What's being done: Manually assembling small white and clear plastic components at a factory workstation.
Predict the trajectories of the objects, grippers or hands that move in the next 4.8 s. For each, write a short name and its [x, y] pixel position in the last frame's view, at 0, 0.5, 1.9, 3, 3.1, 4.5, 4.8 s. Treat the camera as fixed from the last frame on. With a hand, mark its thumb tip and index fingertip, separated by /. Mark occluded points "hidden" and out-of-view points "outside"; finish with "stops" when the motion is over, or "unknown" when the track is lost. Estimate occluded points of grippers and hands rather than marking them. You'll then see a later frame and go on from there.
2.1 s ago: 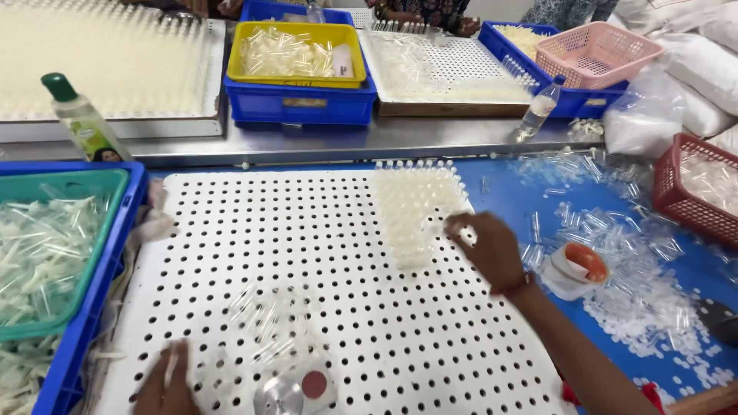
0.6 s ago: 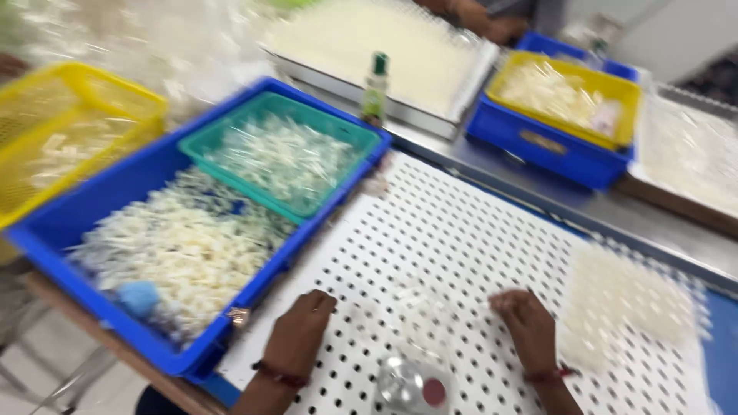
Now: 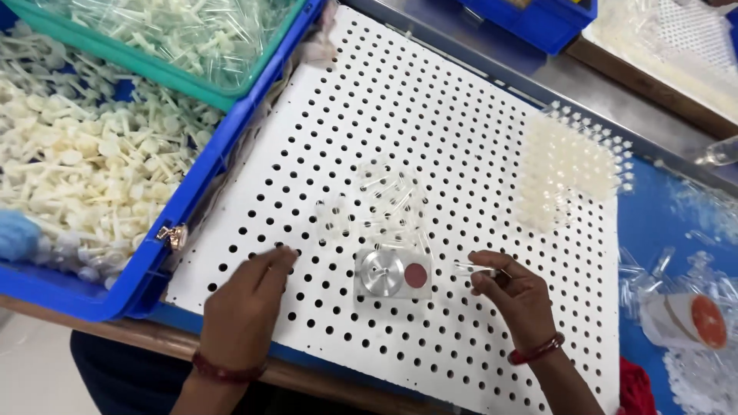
handful of white plastic pins: hidden hidden hidden hidden hidden [249, 165] [264, 168]
clear plastic tube: [473, 271] [435, 276] [543, 239] hidden hidden hidden hidden
left hand: [276, 284]/[289, 257] [314, 331]/[321, 316] [332, 300]/[337, 283] [37, 116]/outside [61, 134]/[36, 132] [221, 156]/[234, 137] [249, 162]/[256, 145]
right hand: [480, 273]/[478, 264] [436, 288]/[431, 264] [531, 247]/[533, 237] [134, 196]/[120, 136] [92, 160]/[132, 115] [291, 148]/[268, 127] [298, 154]/[282, 141]

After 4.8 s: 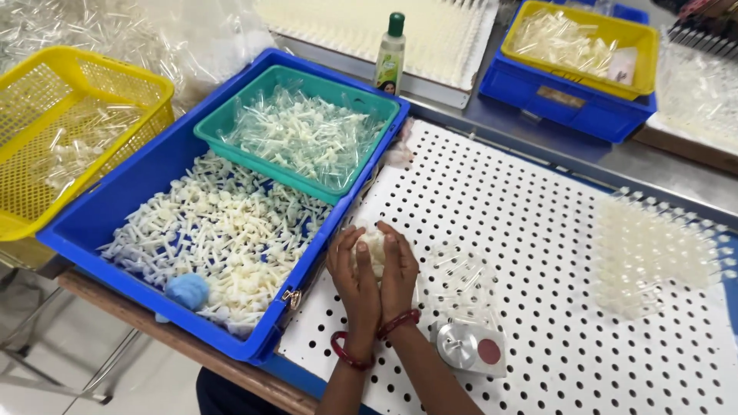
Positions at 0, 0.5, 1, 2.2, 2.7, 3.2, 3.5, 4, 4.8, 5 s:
clear plastic tube: hidden hidden hidden [563, 357] [557, 349] [552, 351] [550, 349] [591, 346] [561, 353] [557, 345]
left hand: [361, 246]/[365, 232] [351, 252]/[357, 226] [375, 265]/[366, 240] [405, 312]/[407, 303] [422, 321]/[418, 310] [413, 320]/[413, 310] [412, 320]/[414, 311] [410, 323]/[413, 313] [400, 317]/[405, 305] [401, 318]/[406, 304]
right hand: [394, 237]/[381, 227] [439, 236]/[411, 212] [481, 253]/[464, 230] [552, 358]/[561, 346] [552, 355]/[564, 336] [547, 357]/[555, 340] [542, 355]/[548, 338] [577, 345]/[588, 334] [549, 353]/[560, 335] [544, 351]/[557, 322]

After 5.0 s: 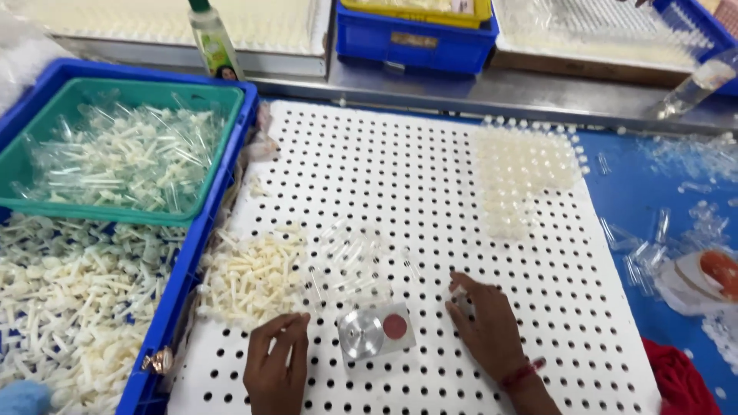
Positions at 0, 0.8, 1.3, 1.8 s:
left hand: [303, 330]/[303, 315] [328, 373]/[324, 357] stops

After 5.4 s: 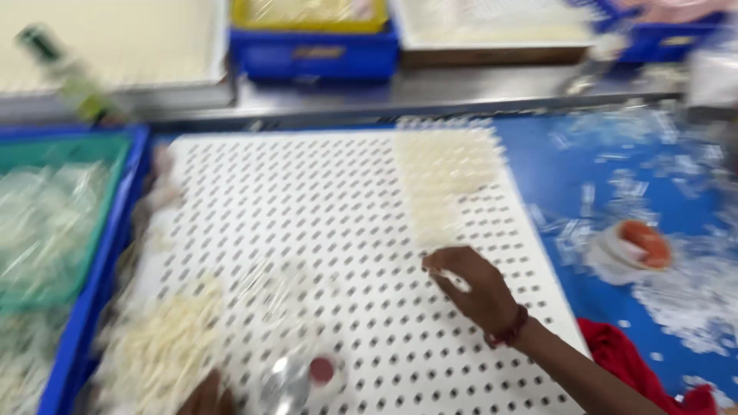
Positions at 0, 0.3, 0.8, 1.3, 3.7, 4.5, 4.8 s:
clear plastic tube: [346, 287] [346, 287] [375, 329] [344, 351] [467, 178] hidden hidden
clear plastic tube: hidden hidden hidden hidden hidden [375, 301] [400, 313]
left hand: [221, 399]/[212, 384] [248, 383]/[230, 364] outside outside outside [248, 351]/[240, 344] [237, 377]/[232, 366]
right hand: [439, 265]/[434, 252] [367, 278]/[365, 265] [386, 334]/[377, 310] [365, 357]/[344, 333] [462, 175]/[458, 173] [369, 313]/[369, 294] [405, 322]/[402, 302]

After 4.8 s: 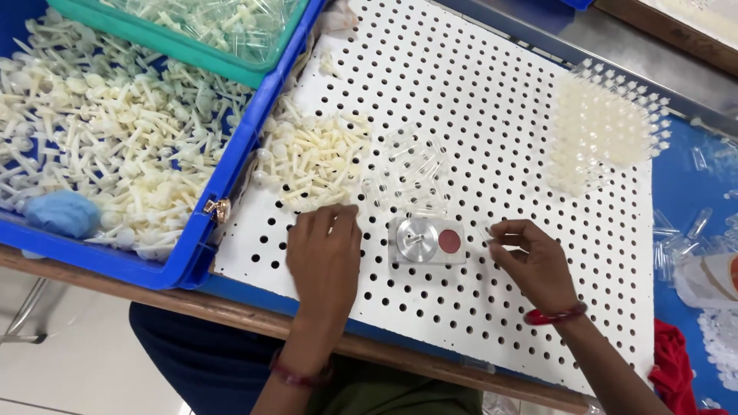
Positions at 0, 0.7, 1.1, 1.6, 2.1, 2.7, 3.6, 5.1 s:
clear plastic tube: [491, 237] [464, 234] [462, 260] [476, 267] [652, 168] [649, 157] [644, 162] hidden
white plastic pin: hidden [401, 263] [441, 261] [452, 266] [643, 167] [643, 158] [639, 163] hidden
left hand: [352, 222]/[352, 209] [390, 283]/[396, 268] [434, 268]/[438, 255] [447, 274]/[451, 264] [351, 209]/[346, 185] [353, 211]/[350, 190] [359, 210]/[355, 189] [365, 221]/[364, 214]
right hand: [494, 247]/[497, 229] [465, 250]/[460, 226] [476, 268]/[474, 251] [474, 274]/[476, 258] [651, 169]/[659, 163] [654, 155]/[656, 158] [655, 158]/[652, 156] [482, 165]/[480, 139]

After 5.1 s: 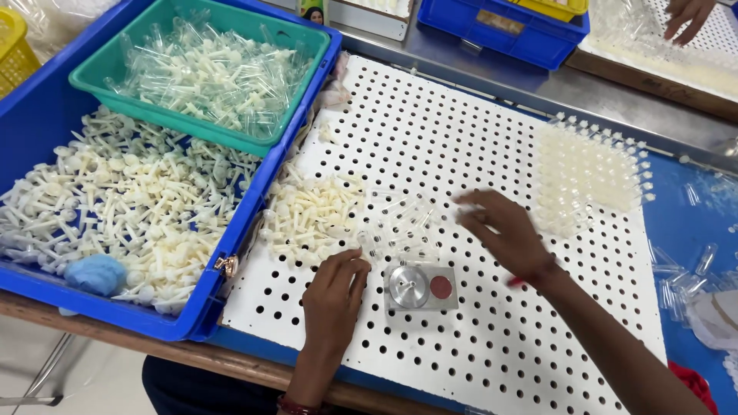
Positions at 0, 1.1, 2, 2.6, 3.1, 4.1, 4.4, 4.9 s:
right hand: [464, 215]/[460, 194] [488, 260]/[491, 242] [487, 260]/[491, 241] [488, 260]/[492, 242] [488, 260]/[492, 242] [479, 273]/[483, 253] [478, 274]/[484, 248] [476, 275]/[481, 246]

